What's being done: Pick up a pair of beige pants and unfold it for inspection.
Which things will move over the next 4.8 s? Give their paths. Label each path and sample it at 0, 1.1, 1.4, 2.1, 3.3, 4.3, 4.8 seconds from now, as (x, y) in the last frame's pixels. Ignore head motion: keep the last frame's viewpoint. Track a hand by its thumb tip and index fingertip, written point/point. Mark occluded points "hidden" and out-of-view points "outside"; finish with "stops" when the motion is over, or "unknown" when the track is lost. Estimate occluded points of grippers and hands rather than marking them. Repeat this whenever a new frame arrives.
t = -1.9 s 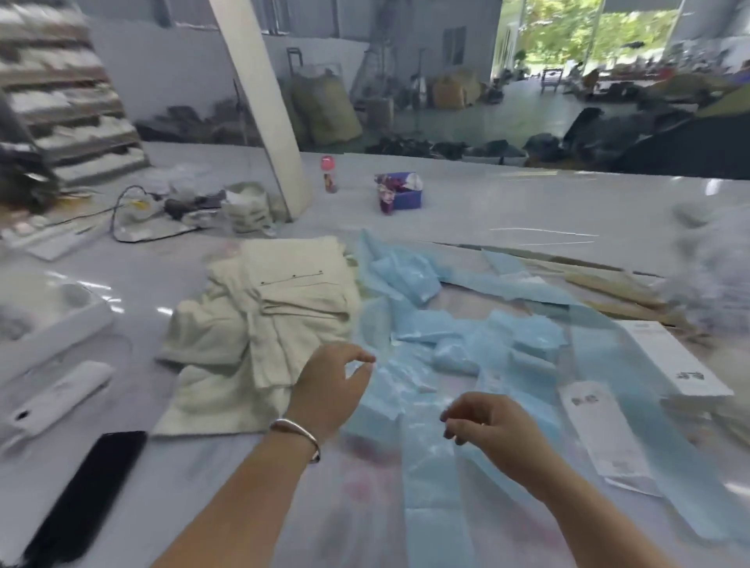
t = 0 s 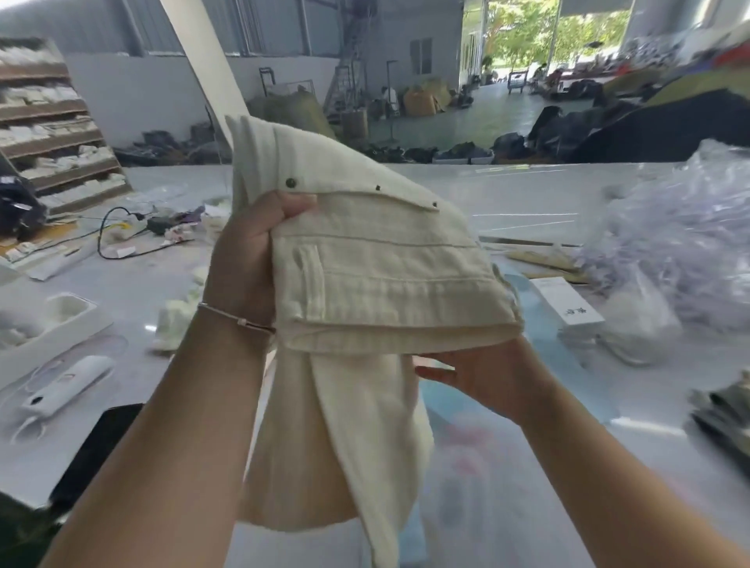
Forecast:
beige pants: (363, 293) (491, 442) (483, 466) (470, 457) (459, 461) (462, 450) (462, 455)
left hand: (325, 201)/(344, 188) (386, 521)/(375, 490) (370, 489)/(353, 469) (571, 524)/(561, 503) (518, 511)/(509, 523) outside/(570, 555) (572, 561)/(573, 555)
right hand: (466, 299)/(422, 297) (626, 400)/(608, 396) (543, 465)/(532, 437) (570, 498)/(561, 486) (527, 521)/(549, 513) (552, 514)/(571, 541) (596, 554)/(592, 563)

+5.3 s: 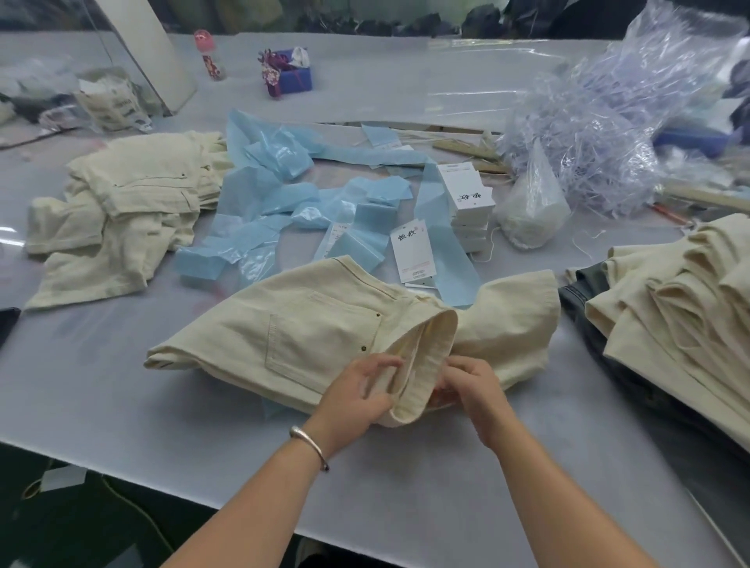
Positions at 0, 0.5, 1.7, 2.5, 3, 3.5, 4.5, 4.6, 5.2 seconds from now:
beige pants: (349, 334) (376, 366) stops
small white printed sticker: hidden (327, 221) (322, 216) (314, 214) (329, 182) (354, 192) (387, 184) (389, 185) (382, 174)
light blue sticker backing strip: (352, 232) (352, 232) (335, 215) (337, 217) (328, 230) (335, 223) stops
left hand: (394, 396)/(407, 365) (334, 260)/(341, 261) (335, 227)/(337, 228) (327, 225)/(328, 226) (309, 222)/(296, 223) (363, 210)/(359, 207) (425, 233)/(395, 206) (425, 236)/(395, 208) (399, 225)/(388, 188)
right hand: (440, 384)/(434, 390) (434, 258)/(429, 254) (328, 229)/(337, 220) (333, 230)/(333, 225) (360, 200)/(360, 193) (410, 224)/(416, 217) (428, 235)/(415, 240) (427, 238)/(413, 242) (417, 226)/(416, 232)

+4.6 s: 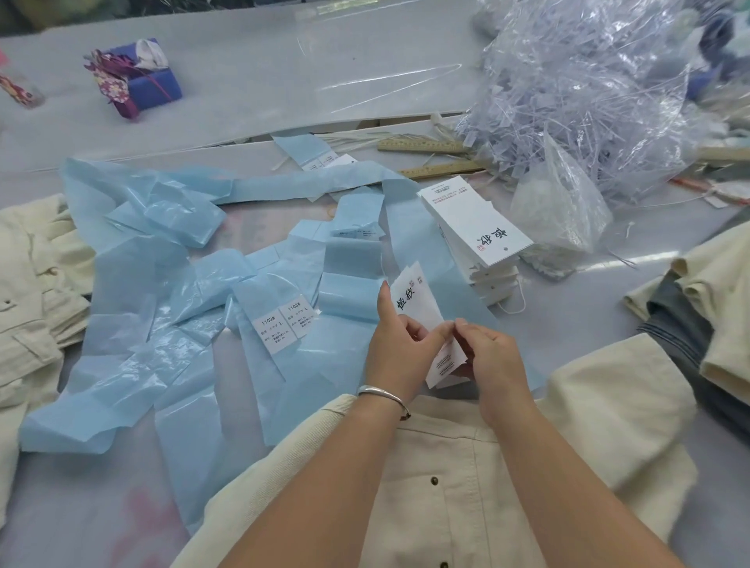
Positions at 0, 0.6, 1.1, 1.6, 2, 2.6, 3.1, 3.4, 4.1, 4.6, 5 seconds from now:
white hang tag: (424, 323) (437, 324) (480, 465) outside hidden outside outside hidden hidden hidden hidden
small white printed sticker: (383, 266) (380, 265) (319, 320) (530, 480) outside outside outside outside outside outside outside
left hand: (450, 318)/(384, 278) (411, 318)/(377, 263) (431, 386)/(330, 321) outside/(529, 461) outside outside outside outside outside outside outside
right hand: (455, 320)/(440, 338) (441, 315)/(442, 324) (471, 400)/(500, 316) outside outside outside outside outside outside outside outside

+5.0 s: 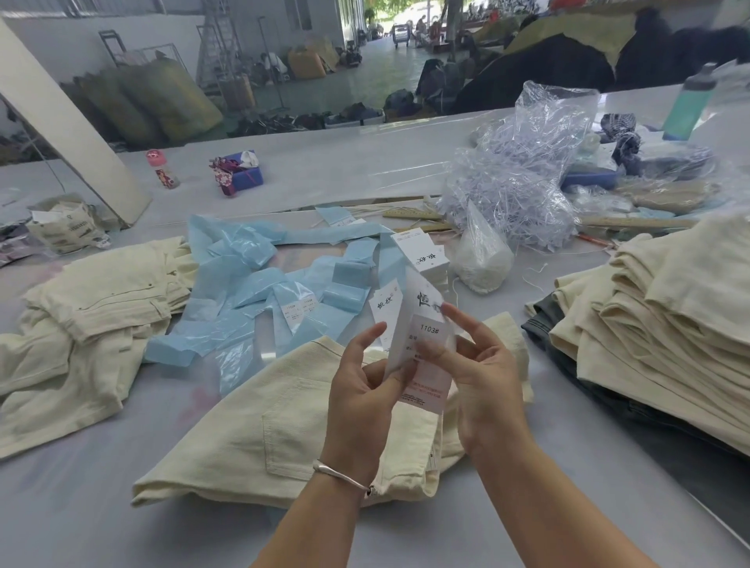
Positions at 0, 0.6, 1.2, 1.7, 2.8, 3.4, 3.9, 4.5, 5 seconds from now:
white hang tag: (422, 342) (378, 360) (345, 323) (364, 326) (398, 388) (409, 407) (424, 409) (473, 409) (472, 396)
small white printed sticker: (427, 348) (379, 367) (349, 334) (365, 333) (399, 396) (408, 409) (424, 412) hidden hidden
thin white tag string: hidden hidden (432, 300) (447, 306) (395, 326) (401, 339) (414, 341) (447, 356) (451, 352)
left hand: (414, 362)/(391, 324) (382, 351)/(385, 347) (350, 322)/(350, 322) (365, 311)/(371, 318) (386, 326)/(393, 321) (392, 341)/(404, 338) (397, 342)/(416, 340) (419, 347)/(422, 351) (429, 360)/(430, 363)
right hand: (421, 343)/(439, 304) (384, 347)/(375, 336) (442, 313)/(438, 298) (447, 313)/(447, 316) (400, 328)/(401, 331) (410, 342)/(414, 348) (428, 347)/(424, 353) (473, 334)/(457, 299) (468, 341)/(468, 346)

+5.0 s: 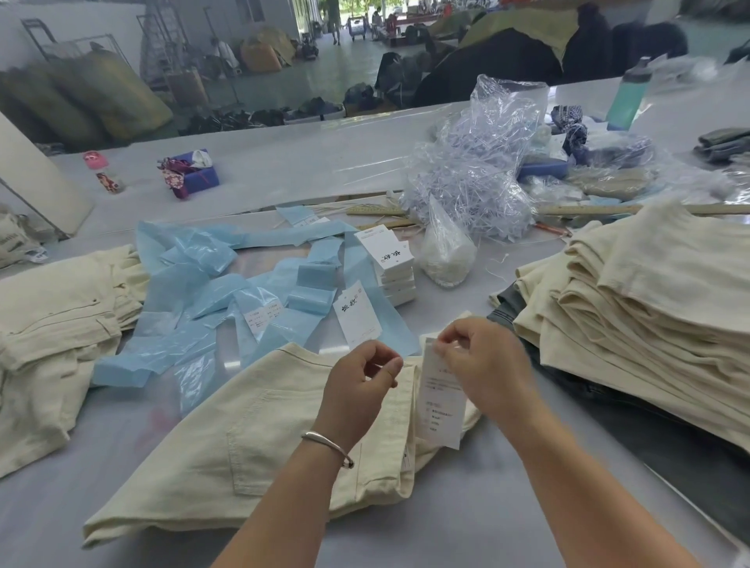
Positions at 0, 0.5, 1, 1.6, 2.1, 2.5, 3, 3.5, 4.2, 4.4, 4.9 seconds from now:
beige pants: (299, 436) (311, 427) (314, 417) stops
white hang tag: (442, 395) (484, 283) (455, 309) (443, 307) (449, 310) (449, 310) (421, 322) (400, 322) (405, 327) stops
thin white tag string: (420, 351) (419, 305) (390, 357) (382, 358) (397, 347) (415, 343) (409, 330) (403, 337) (405, 341) (403, 343) (397, 341)
left hand: (398, 361)/(399, 364) (395, 366)/(397, 354) (386, 356)/(384, 360) (382, 354)/(382, 355) (380, 337)/(381, 339) (396, 333)/(397, 333) (387, 326)/(390, 325) (400, 335)/(397, 337) (403, 339)/(399, 343) (404, 341)/(398, 344) (403, 345)/(388, 341)
right hand: (435, 339)/(435, 344) (409, 299)/(412, 298) (397, 369)/(398, 372) (385, 365)/(381, 359) (432, 336)/(427, 328) (441, 336)/(434, 337) (438, 323)/(433, 328) (408, 337)/(405, 327) (410, 342)/(405, 329) stops

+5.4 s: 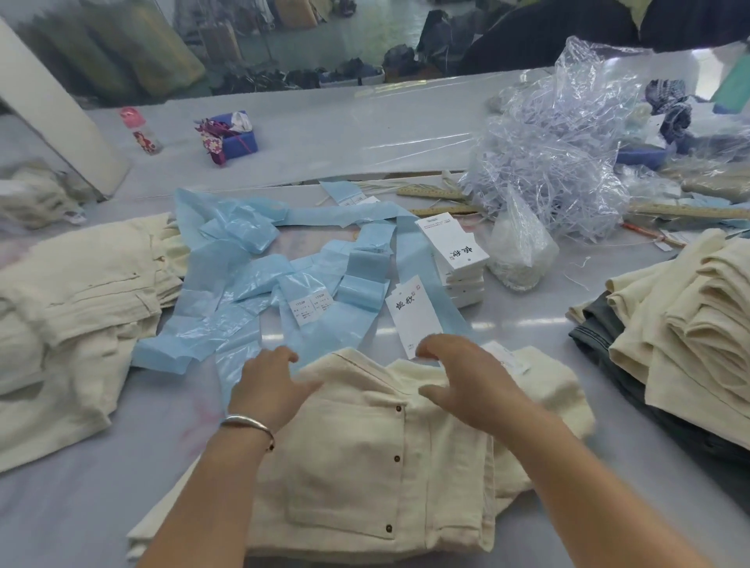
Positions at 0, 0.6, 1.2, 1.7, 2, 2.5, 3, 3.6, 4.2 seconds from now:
beige pants: (375, 457) (379, 483) (479, 479) (463, 487) (421, 479) (419, 424) outside outside outside
white hang tag: (504, 358) (593, 350) (690, 341) (669, 342) (659, 361) (558, 475) outside hidden hidden
small white printed sticker: hidden hidden hidden (682, 344) (680, 373) hidden hidden hidden hidden
left hand: (322, 378)/(296, 358) (293, 452)/(269, 466) (372, 467)/(303, 433) (361, 481)/(349, 473) (349, 446)/(350, 411) (484, 307)/(401, 317) outside outside outside
right hand: (415, 382)/(414, 353) (447, 431)/(464, 404) (581, 389)/(576, 387) (570, 380)/(554, 355) (482, 406)/(463, 312) (504, 396)/(501, 366) unknown

